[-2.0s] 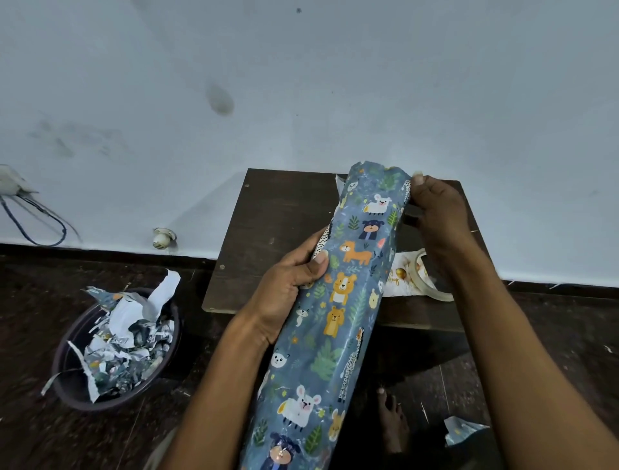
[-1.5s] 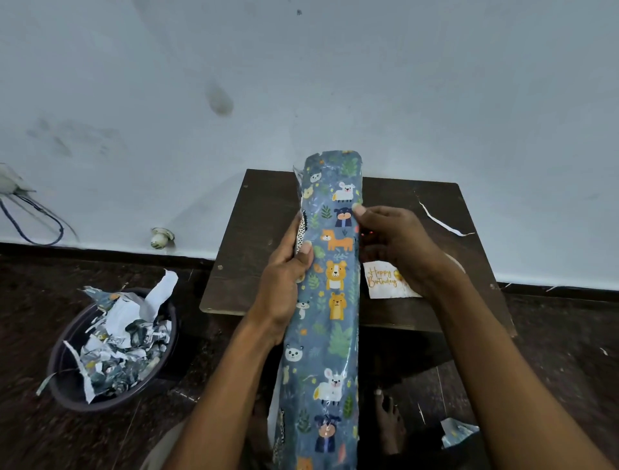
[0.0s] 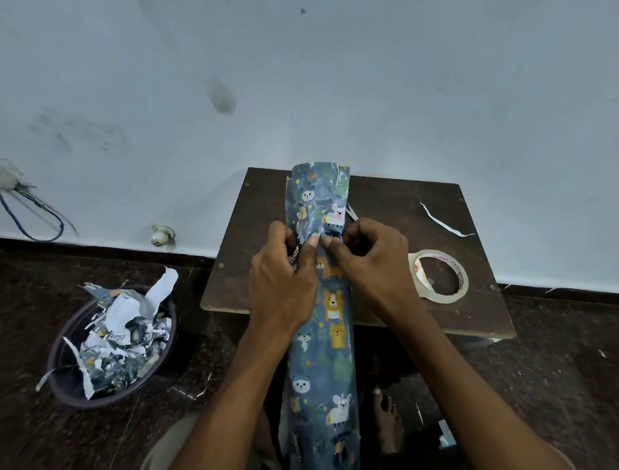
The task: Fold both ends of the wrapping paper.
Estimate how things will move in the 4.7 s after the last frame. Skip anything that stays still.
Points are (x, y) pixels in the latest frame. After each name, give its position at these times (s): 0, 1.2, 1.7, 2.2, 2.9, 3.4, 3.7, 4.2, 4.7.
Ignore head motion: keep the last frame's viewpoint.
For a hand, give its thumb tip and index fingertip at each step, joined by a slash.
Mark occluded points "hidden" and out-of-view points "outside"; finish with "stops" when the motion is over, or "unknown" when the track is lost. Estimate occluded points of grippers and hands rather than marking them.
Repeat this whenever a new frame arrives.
box wrapped in blue animal-print paper: (321, 310) (327, 305) (329, 311) (324, 324) (325, 316) (323, 317) (330, 319) (326, 309) (336, 304)
left hand: (314, 233)/(297, 250) (297, 219)/(301, 243) (307, 228)/(311, 222) (328, 246)/(344, 245) (318, 236)/(330, 238) (320, 229)/(329, 237) (326, 227)/(341, 238) (320, 214)/(309, 249) (324, 225)/(316, 242)
right hand: (326, 233)/(344, 248) (318, 244)/(320, 245) (341, 223)/(337, 228) (357, 214)/(353, 211) (360, 208)/(369, 215) (325, 232)/(318, 238) (328, 236)/(318, 220) (321, 244)/(343, 230) (339, 235)/(363, 225)

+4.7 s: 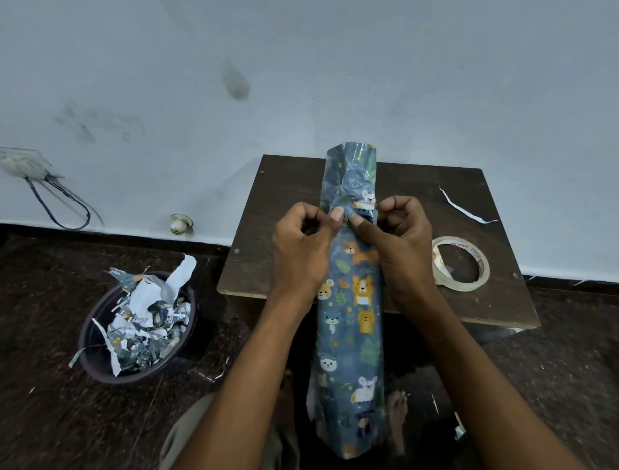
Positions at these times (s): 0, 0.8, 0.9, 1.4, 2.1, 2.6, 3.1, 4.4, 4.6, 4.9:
box wrapped in blue animal-print paper: (350, 289) (351, 280) (349, 280) (344, 281) (356, 268) (367, 345) (346, 391) (342, 340) (333, 317) (331, 283)
left hand: (338, 210)/(330, 227) (346, 234)/(345, 230) (346, 236)/(345, 229) (340, 235)/(337, 228) (355, 223)/(332, 205) (346, 297)/(349, 273) (362, 373)/(323, 343) (357, 429)/(324, 342) (331, 398)/(304, 339) (317, 367)/(303, 308)
right hand: (354, 220)/(378, 209) (352, 226)/(353, 214) (352, 227)/(353, 215) (350, 233)/(353, 221) (364, 219)/(366, 218) (398, 292)/(388, 261) (375, 367)/(402, 284) (363, 406)/(376, 352) (355, 403)/(360, 349) (354, 368)/(350, 327)

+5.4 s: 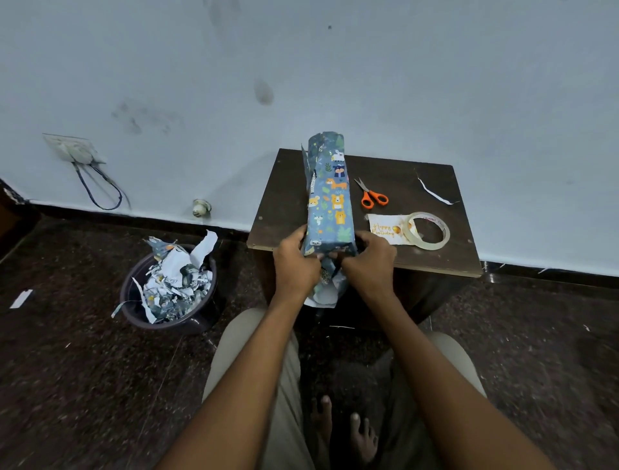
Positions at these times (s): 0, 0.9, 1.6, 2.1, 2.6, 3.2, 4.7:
left hand: (319, 256)/(318, 227) (321, 236)/(306, 235) (320, 240)/(306, 238) (305, 239)/(310, 237) (304, 234)/(307, 236) (313, 232)/(315, 232) (318, 238)/(312, 236)
right hand: (333, 255)/(342, 241) (349, 244)/(344, 229) (357, 246)/(360, 226) (351, 250)/(332, 231) (325, 270)/(328, 240) (337, 250)/(330, 247) (368, 258)/(348, 234)

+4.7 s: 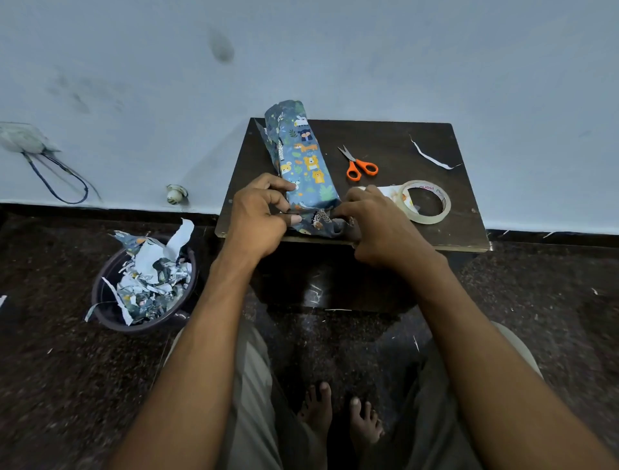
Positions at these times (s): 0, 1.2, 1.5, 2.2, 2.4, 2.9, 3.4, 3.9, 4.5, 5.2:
left hand: (297, 220)/(288, 218) (305, 231)/(284, 217) (308, 228)/(286, 216) (322, 213)/(316, 153) (317, 222)/(330, 170) (327, 223)/(331, 166) (322, 226)/(331, 167) (315, 222)/(331, 169) stops
right hand: (356, 240)/(332, 212) (333, 234)/(342, 219) (335, 226)/(342, 224) (342, 227)/(348, 231) (340, 234)/(342, 222) (329, 234)/(335, 221) (335, 233)/(332, 226) (329, 250)/(330, 247) (324, 249)/(316, 234) (324, 281)/(320, 229)

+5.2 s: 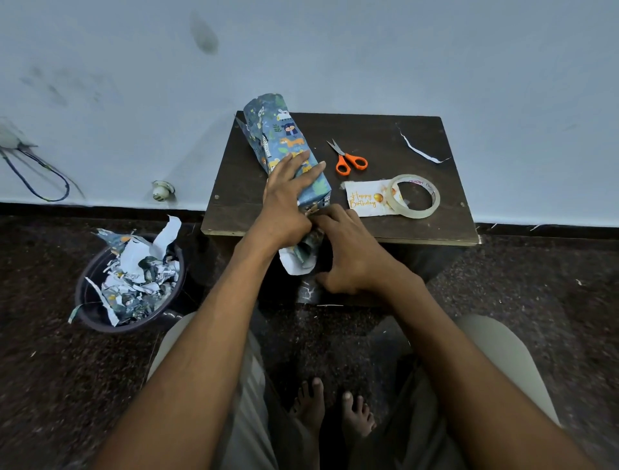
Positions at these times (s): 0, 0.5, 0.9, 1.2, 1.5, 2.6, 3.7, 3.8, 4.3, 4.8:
left hand: (302, 216)/(319, 165) (285, 213)/(315, 166) (289, 214)/(312, 171) (301, 215)/(304, 173) (299, 216)/(304, 172) (273, 218)/(275, 224) (304, 226)/(284, 216) (302, 226)/(284, 215) (298, 230)/(295, 211) (285, 259)/(263, 203)
right hand: (313, 278)/(310, 225) (319, 242)/(310, 230) (293, 249)/(306, 237) (302, 250)/(307, 237) (320, 233)/(306, 223) (301, 244)/(303, 230) (320, 240)/(301, 212) (321, 239)/(300, 212) (309, 233)/(299, 214) (290, 227)/(295, 213)

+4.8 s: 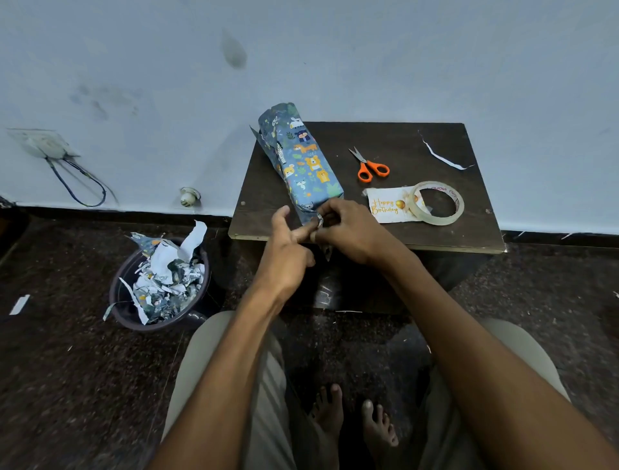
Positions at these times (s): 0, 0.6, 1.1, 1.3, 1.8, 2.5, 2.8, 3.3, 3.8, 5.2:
box wrapped in blue animal-print paper: (301, 164) (301, 163) (304, 163) (305, 164) (309, 161) stops
left hand: (309, 264)/(287, 210) (309, 217)/(295, 199) (321, 213)/(292, 200) (326, 218)/(294, 203) (322, 218)/(294, 201) (309, 212)/(295, 202) (303, 229)/(307, 218) (328, 228)/(319, 217) (329, 225)/(319, 218) (332, 226)/(323, 224)
right hand: (313, 233)/(318, 219) (315, 219)/(327, 234) (324, 230)/(338, 234) (322, 228)/(345, 234) (326, 228)/(332, 224) (329, 249)/(323, 223) (332, 240)/(322, 222) (337, 227)/(328, 221) (328, 216)/(333, 212) (331, 233)/(332, 223)

